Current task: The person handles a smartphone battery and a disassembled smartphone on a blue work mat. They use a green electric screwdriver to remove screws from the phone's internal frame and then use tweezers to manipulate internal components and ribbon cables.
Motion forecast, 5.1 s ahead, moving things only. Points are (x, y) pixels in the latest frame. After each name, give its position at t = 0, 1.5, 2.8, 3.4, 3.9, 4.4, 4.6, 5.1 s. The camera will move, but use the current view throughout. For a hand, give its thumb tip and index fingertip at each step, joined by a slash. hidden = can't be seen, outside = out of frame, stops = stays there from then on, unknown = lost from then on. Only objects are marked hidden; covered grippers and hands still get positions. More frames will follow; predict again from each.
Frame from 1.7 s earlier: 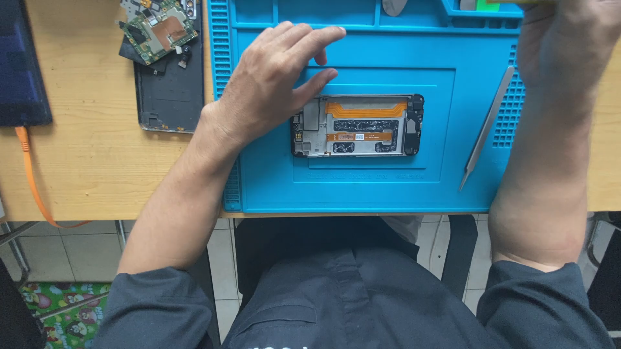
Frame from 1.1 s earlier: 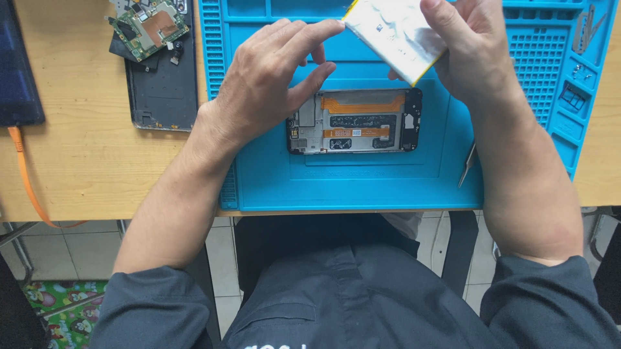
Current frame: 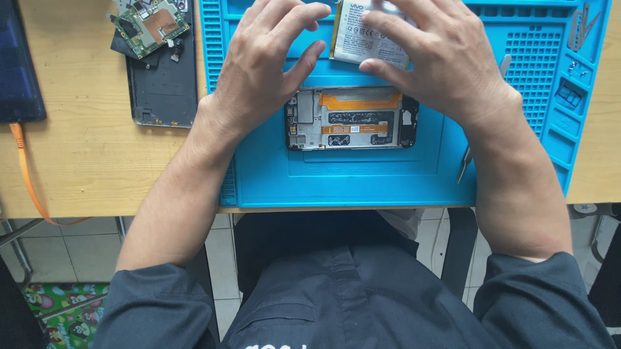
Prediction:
silver phone battery: (371, 34) (374, 41) (363, 31) (358, 26) (362, 32) (372, 100) (363, 115) (363, 115)
opened phone frame with orange ribbon cables: (352, 118) (352, 118) (352, 118) (360, 105) outside stops
dark metal precision screwdriver: hidden hidden outside outside outside outside (427, 94) (424, 118)
left hand: (321, 41)/(323, 12) (335, 84)/(364, 46) (349, 42)/outside (353, 132)/(382, 59) (357, 85)/outside (368, 125)/(394, 59) (363, 107)/(374, 39) (340, 48)/(344, 8)
right hand: (361, 66)/(369, 12) (390, 41)/(385, 4) outside outside outside outside (401, 106)/(401, 88) (397, 121)/(395, 104)

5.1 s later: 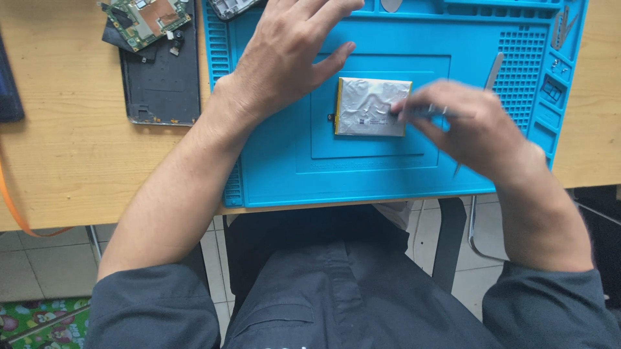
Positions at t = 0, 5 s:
dark metal precision screwdriver: (432, 112) (373, 62)
right hand: (404, 116)/(404, 99) (363, 75)/(377, 63)

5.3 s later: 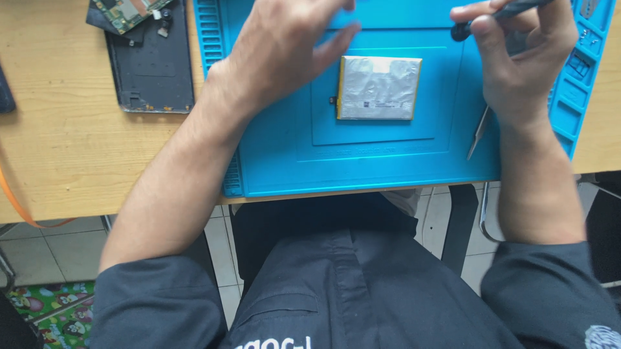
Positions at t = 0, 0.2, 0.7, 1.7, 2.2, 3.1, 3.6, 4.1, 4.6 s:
silver phone battery: (378, 89) (379, 88) (385, 86) (379, 98) (379, 98) (356, 33) (343, 30) stops
dark metal precision screwdriver: (505, 14) (512, 7) (464, 4) (436, 20) stops
green electric screwdriver: hidden hidden hidden hidden hidden (467, 56) (457, 76) (452, 88) (458, 78)
left hand: (353, 22)/(344, 9) (365, 101)/(378, 67) (362, 95)/(377, 90) (255, 155)/(250, 137) (173, 220)/(168, 232) (346, 75)/outside (341, 69)/outside (343, 72)/outside (343, 74)/outside
right hand: (475, 15)/(496, 3) (490, 3)/outside (461, 17)/(477, 5) unknown

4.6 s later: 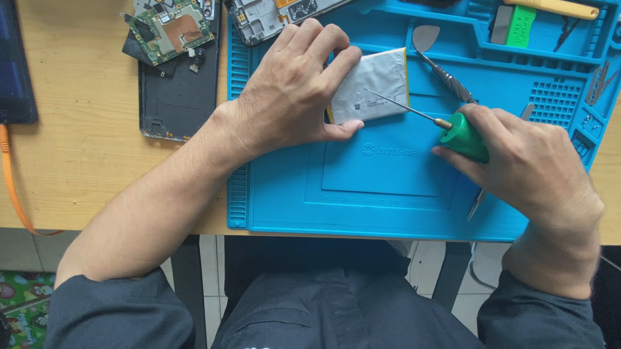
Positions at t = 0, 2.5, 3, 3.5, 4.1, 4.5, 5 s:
silver phone battery: (368, 86) (376, 83) (376, 83) (377, 83) (239, 61) (205, 55) (203, 52)
opened phone frame with orange ribbon cables: (279, 12) (279, 12) (279, 12) (279, 12) (279, 12) (279, 12) outside
green electric screwdriver: (469, 141) hidden (606, 73) outside outside outside outside
left hand: (361, 122)/(353, 53) (189, 174)/(183, 154) (215, 275)/(205, 238) (371, 127)/(389, 61) (256, 91)/(198, 6) (226, 99)/(181, 28) (315, 23)/outside

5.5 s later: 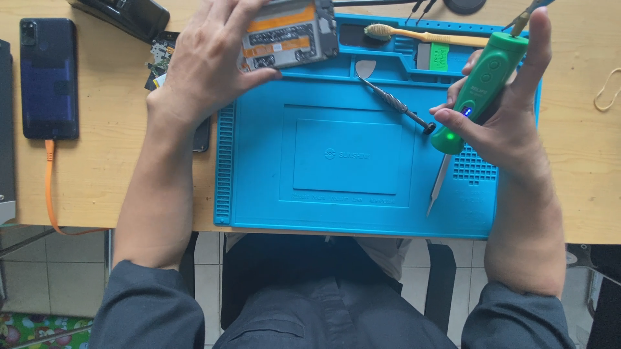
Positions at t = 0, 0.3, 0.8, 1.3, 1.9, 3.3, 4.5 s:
opened phone frame with orange ribbon cables: (279, 37) (319, 123) (323, 126) stops
green electric screwdriver: (480, 91) (474, 93) (437, 121) (466, 112) (467, 113) (429, 142) (414, 153)
left hand: (277, 73)/outside (304, 146)/(323, 82) (306, 153)/(308, 83) (306, 152)/(307, 93) (305, 153)/(307, 94) (309, 153)/(304, 94) (315, 162)/(315, 80)
right hand: (433, 114)/(540, 22) (427, 117)/(527, 26) (410, 143)/(422, 96) (440, 143)/(484, 68) (437, 147)/(487, 58) (402, 166)/(416, 125) (391, 168)/(414, 143)

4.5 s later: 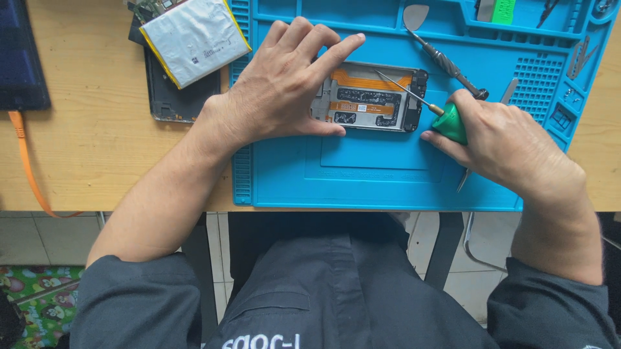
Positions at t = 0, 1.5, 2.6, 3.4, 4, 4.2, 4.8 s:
opened phone frame with orange ribbon cables: (365, 97) (360, 102) (363, 104) (363, 106) (365, 105) (365, 105) (380, 123)
green electric screwdriver: (456, 126) (465, 107) (421, 136) (423, 137) (425, 139) (424, 141) (438, 181)
left hand: (345, 136)/(357, 37) (332, 127)/(361, 45) (342, 132)/(367, 48) (342, 134)/(367, 49) (342, 136)/(369, 50) (344, 136)/(371, 48) (369, 107)/(354, 56)
right hand: (428, 142)/(456, 114) (444, 133)/(472, 102) (398, 147)/(435, 124) (399, 149)/(437, 128) (401, 150)/(441, 131) (400, 151)/(441, 134) (414, 195)/(441, 161)

